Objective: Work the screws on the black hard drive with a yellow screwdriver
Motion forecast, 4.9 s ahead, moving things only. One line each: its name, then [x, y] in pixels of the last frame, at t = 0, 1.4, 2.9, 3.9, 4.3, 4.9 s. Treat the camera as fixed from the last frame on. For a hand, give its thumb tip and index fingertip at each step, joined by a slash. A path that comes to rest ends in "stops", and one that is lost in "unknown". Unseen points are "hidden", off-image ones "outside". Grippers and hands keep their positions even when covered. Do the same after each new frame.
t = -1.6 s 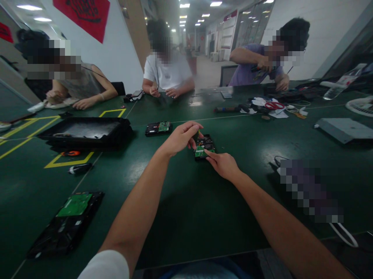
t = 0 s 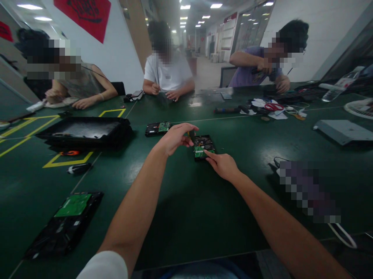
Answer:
left hand: [195, 126]/[198, 130] [195, 126]/[196, 128] [195, 128]/[198, 132] [197, 128]/[198, 132] [197, 128]/[199, 136] [194, 130]/[199, 139]

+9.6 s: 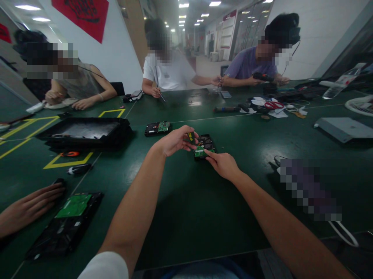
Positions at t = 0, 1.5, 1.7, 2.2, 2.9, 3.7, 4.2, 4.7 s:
left hand: [194, 129]/[198, 137] [192, 127]/[197, 137] [192, 127]/[197, 139] [194, 128]/[198, 137] [195, 128]/[199, 138] [197, 130]/[200, 139] [195, 128]/[197, 133] [196, 126]/[195, 129]

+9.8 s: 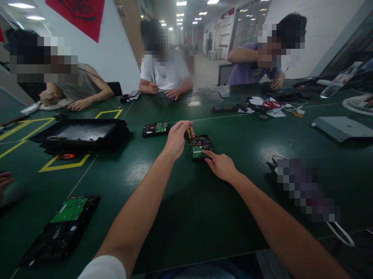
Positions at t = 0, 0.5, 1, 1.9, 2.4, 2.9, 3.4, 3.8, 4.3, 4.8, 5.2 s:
left hand: [190, 121]/[192, 125] [189, 116]/[193, 128] [193, 122]/[190, 134] [191, 122]/[191, 131] [190, 124]/[192, 130] [190, 126]/[193, 130] [191, 127]/[195, 130] [191, 127]/[193, 129] [194, 128]/[196, 130] [189, 126]/[193, 128] [189, 125]/[193, 129]

